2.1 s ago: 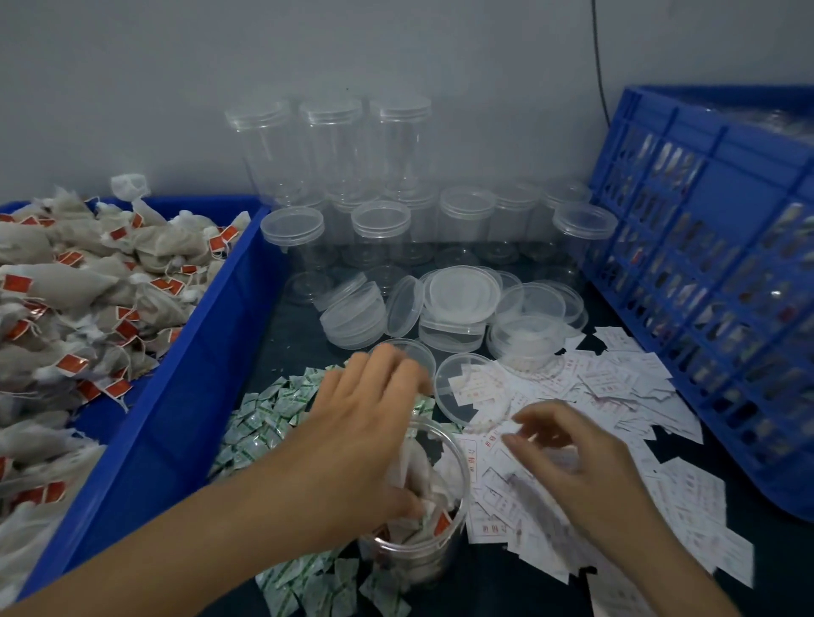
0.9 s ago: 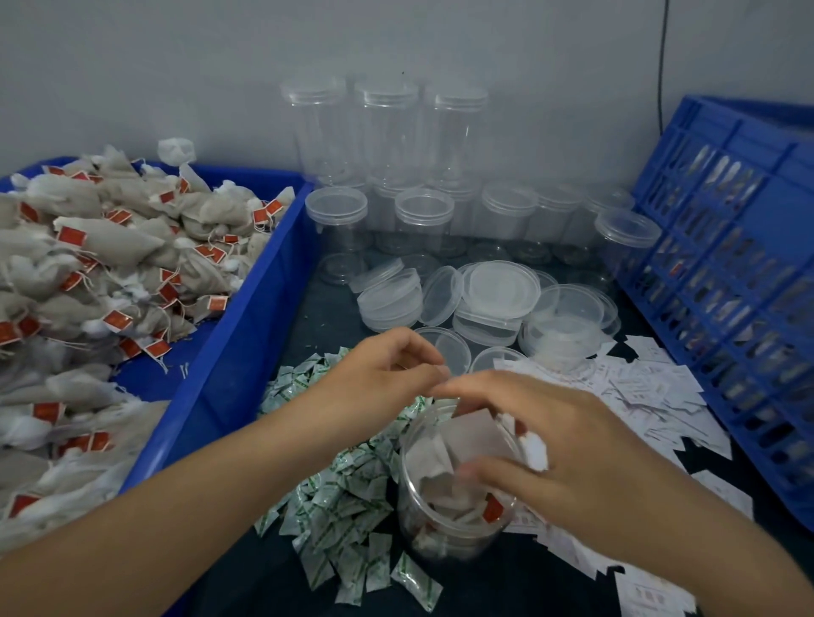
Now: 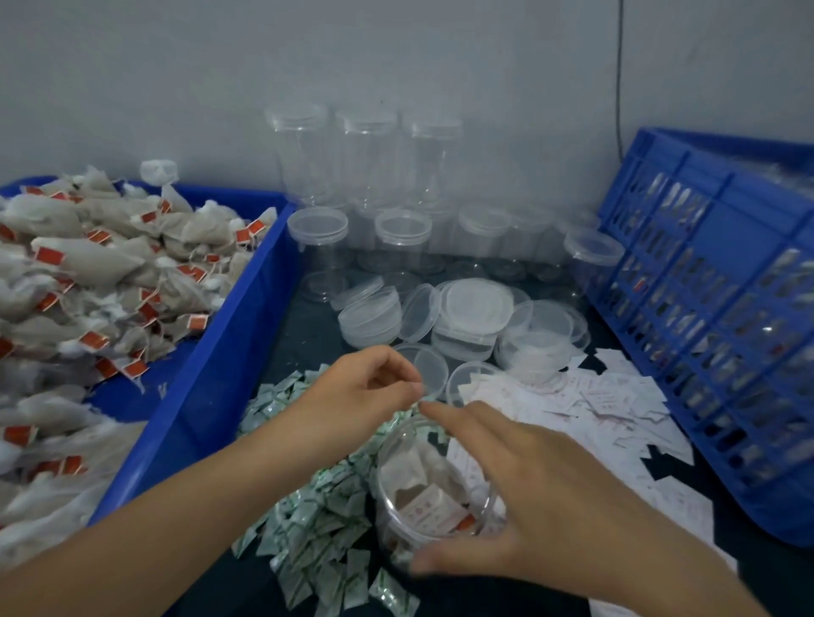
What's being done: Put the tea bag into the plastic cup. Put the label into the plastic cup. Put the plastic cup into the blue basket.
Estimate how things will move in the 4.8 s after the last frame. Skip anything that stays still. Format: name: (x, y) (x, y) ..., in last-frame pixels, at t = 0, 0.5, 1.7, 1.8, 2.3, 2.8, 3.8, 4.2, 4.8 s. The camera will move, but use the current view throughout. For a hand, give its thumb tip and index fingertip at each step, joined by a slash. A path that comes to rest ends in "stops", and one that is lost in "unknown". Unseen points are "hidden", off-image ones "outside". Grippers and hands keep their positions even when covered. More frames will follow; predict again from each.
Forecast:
clear plastic cup: (430, 496) outside outside outside outside outside hidden hidden hidden
tea bag with red tag: (413, 473) outside hidden hidden hidden hidden hidden hidden hidden
left hand: (421, 387)/(423, 385) (502, 416)/(509, 407) outside outside outside outside (481, 257)/(494, 251) (327, 254)/(311, 237) (333, 246)/(319, 204)
right hand: (403, 585)/(390, 398) outside outside outside outside outside (572, 228)/(570, 220) (405, 258)/(414, 212) (339, 278)/(336, 226)

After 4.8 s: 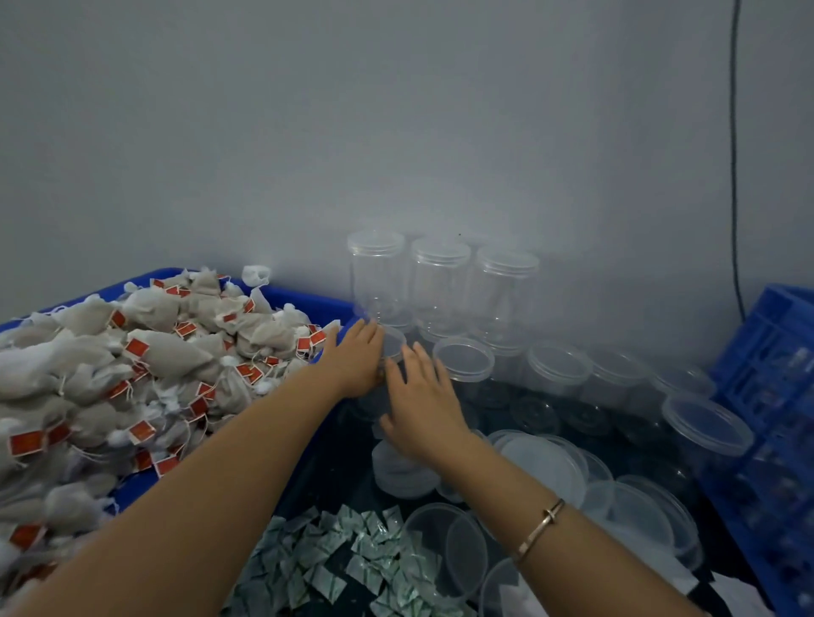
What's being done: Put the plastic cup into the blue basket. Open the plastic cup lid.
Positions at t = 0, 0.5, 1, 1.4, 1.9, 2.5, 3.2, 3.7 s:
clear plastic cup: (379, 375) (379, 361) (394, 579) (379, 578) outside outside outside outside
clear plastic lid: (385, 341) (382, 335) outside outside outside outside (656, 489) (610, 501)
left hand: (387, 365)/(383, 320) (429, 367)/(341, 266) outside/(544, 539) outside outside/(436, 590) outside/(437, 616) outside outside/(405, 609)
right hand: (384, 406)/(393, 349) (386, 395)/(420, 307) outside/(459, 508) (497, 607)/(472, 513) outside outside (602, 510)/(676, 474) (560, 545)/(614, 502)

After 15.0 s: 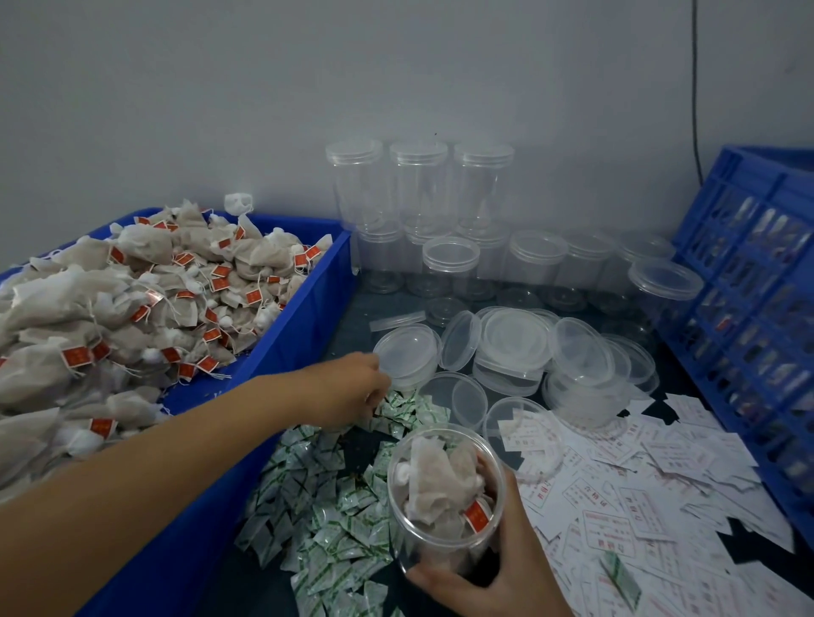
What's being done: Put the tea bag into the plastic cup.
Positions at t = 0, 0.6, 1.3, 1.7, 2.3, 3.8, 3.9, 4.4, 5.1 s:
white paper label: hidden hidden hidden (583, 471) (578, 458) (444, 504) (444, 490) (442, 503) (433, 495)
tea bag with red tag: (439, 478) (440, 479) (456, 485) (454, 488) (450, 494) hidden hidden hidden hidden
small green sachet: hidden (376, 410) (438, 466) hidden hidden hidden hidden hidden hidden
left hand: (372, 402)/(374, 401) (364, 420)/(371, 407) (453, 511)/(456, 475) unknown
right hand: (400, 575)/(452, 441) (399, 582)/(456, 439) (422, 593)/(462, 439) (572, 481)/(588, 469) (579, 462)/(582, 443) (444, 476)/(412, 454) (449, 470)/(418, 453) (444, 486)/(424, 475) (439, 485)/(423, 479)

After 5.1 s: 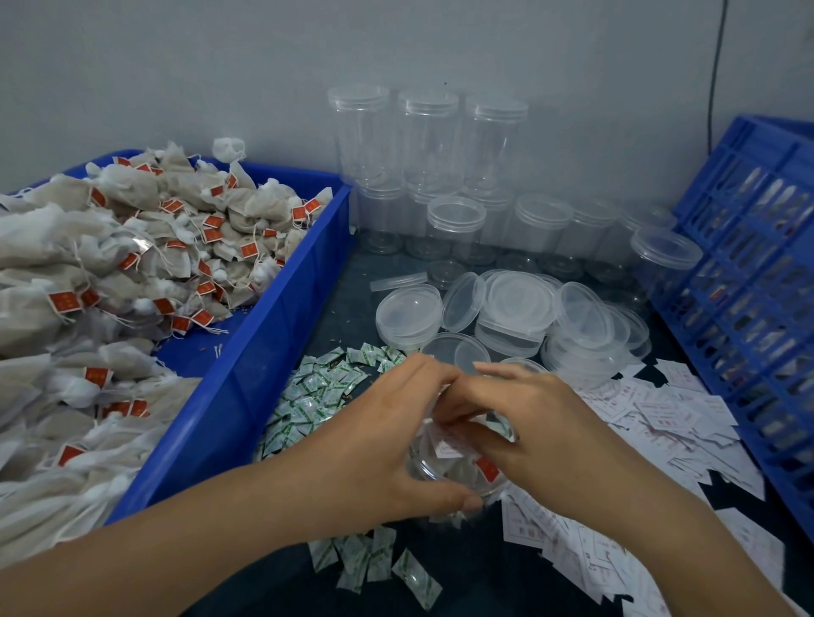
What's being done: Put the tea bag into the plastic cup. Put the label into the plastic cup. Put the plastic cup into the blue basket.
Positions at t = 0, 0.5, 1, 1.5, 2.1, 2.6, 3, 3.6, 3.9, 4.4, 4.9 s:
clear plastic cup: (458, 455) (457, 457) (465, 450) (758, 358) outside outside outside outside outside outside hidden
white paper label: (448, 444) (449, 457) (463, 446) (757, 339) hidden hidden hidden hidden hidden hidden hidden
left hand: (493, 497)/(485, 403) (493, 502)/(488, 386) (494, 520)/(487, 360) outside/(780, 164) outside outside outside outside outside outside outside
right hand: (453, 434)/(438, 429) (451, 445)/(430, 444) (496, 396)/(479, 390) outside/(704, 164) outside outside outside outside outside outside outside

